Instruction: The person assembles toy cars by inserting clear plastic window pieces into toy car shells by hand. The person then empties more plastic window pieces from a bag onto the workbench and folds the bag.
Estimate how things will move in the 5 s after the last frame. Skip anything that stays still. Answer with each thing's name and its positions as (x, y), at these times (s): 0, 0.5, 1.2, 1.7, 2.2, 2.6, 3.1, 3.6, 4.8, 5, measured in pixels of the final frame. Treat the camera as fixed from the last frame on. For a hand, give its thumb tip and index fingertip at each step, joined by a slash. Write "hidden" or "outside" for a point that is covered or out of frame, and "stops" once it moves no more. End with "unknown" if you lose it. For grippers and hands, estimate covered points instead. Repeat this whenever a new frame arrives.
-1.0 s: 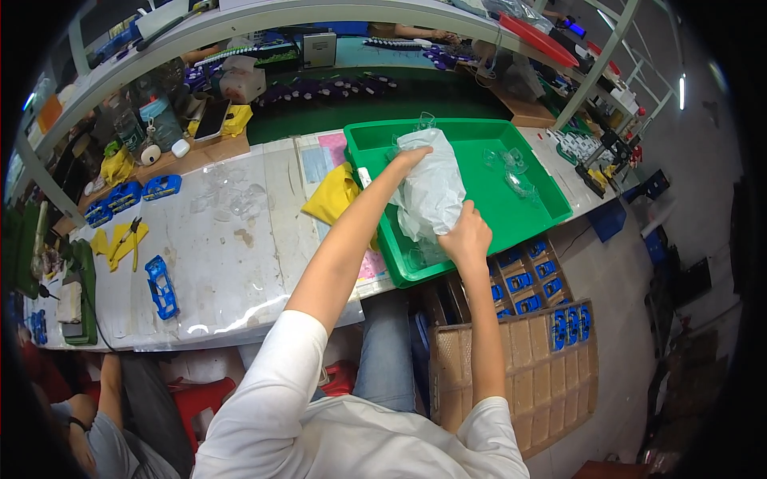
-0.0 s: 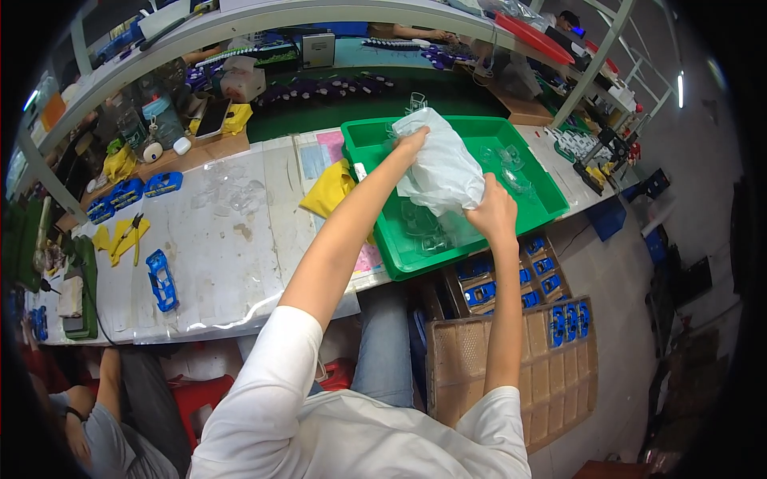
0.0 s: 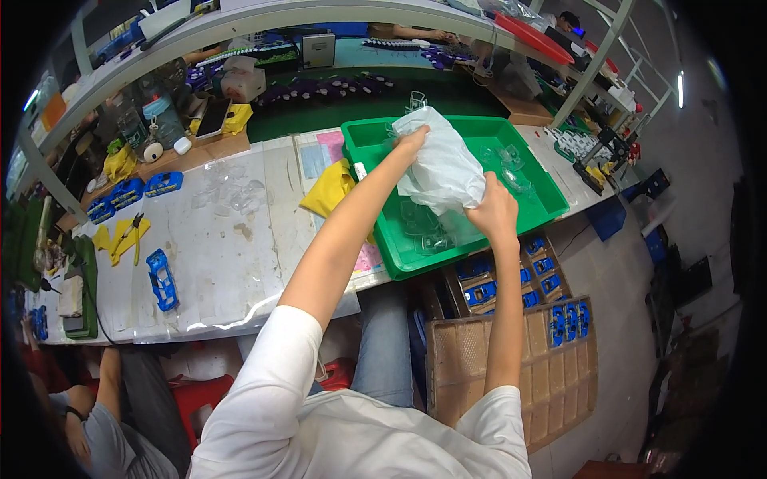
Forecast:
white plastic bag: (441, 164) (441, 143) (452, 129) (306, 102) (220, 193) (217, 200) (218, 204) (215, 204) (233, 233) (224, 234)
blue toy car shell: (162, 281) (162, 281) (162, 281) (162, 281) (162, 281) (162, 281) (158, 288) (126, 279) hidden hidden
left hand: (424, 126)/(409, 137) (417, 104)/(401, 113) (426, 79)/(409, 95) (284, 62)/(287, 77) (201, 160)/(208, 169) (200, 174)/(205, 184) (191, 246)/(157, 232) (136, 269)/(118, 256) (191, 204)/(188, 200) (188, 212)/(186, 201)
right hand: (467, 198)/(485, 184) (472, 183)/(490, 161) (488, 177)/(507, 153) (358, 150)/(362, 110) (255, 216)/(251, 189) (265, 222)/(268, 195) (263, 220)/(272, 196) (263, 221)/(272, 195) (220, 242)/(212, 193) (206, 254)/(200, 206)

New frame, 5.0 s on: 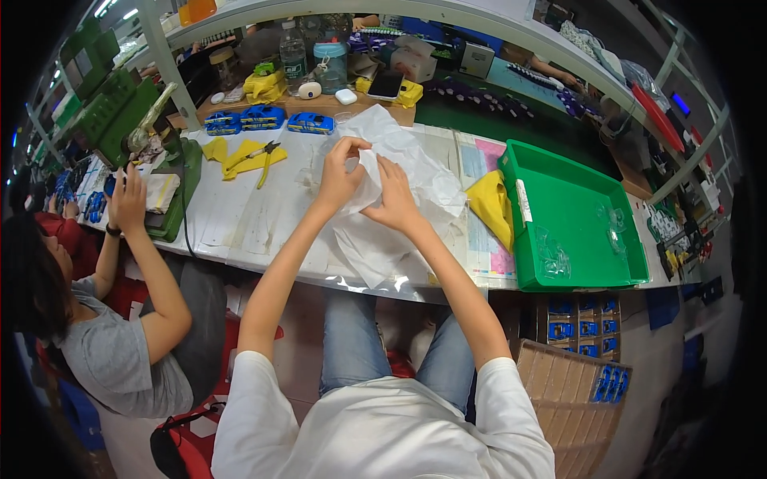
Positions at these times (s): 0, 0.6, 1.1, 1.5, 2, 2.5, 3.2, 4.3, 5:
white plastic bag: (391, 194) hidden hidden hidden hidden hidden hidden (505, 278) (471, 351)
pile of clear plastic window pieces: hidden hidden (394, 190) (393, 188) (388, 187) (385, 185) (381, 178) (390, 180) (390, 180)
left hand: (364, 159)/(367, 148) (354, 169)/(346, 147) (422, 198)/(412, 151) (423, 198)/(413, 157) (419, 194)/(409, 156) (415, 193)/(403, 157) (409, 185)/(395, 155) (458, 303)/(468, 271) (471, 378)/(475, 350)

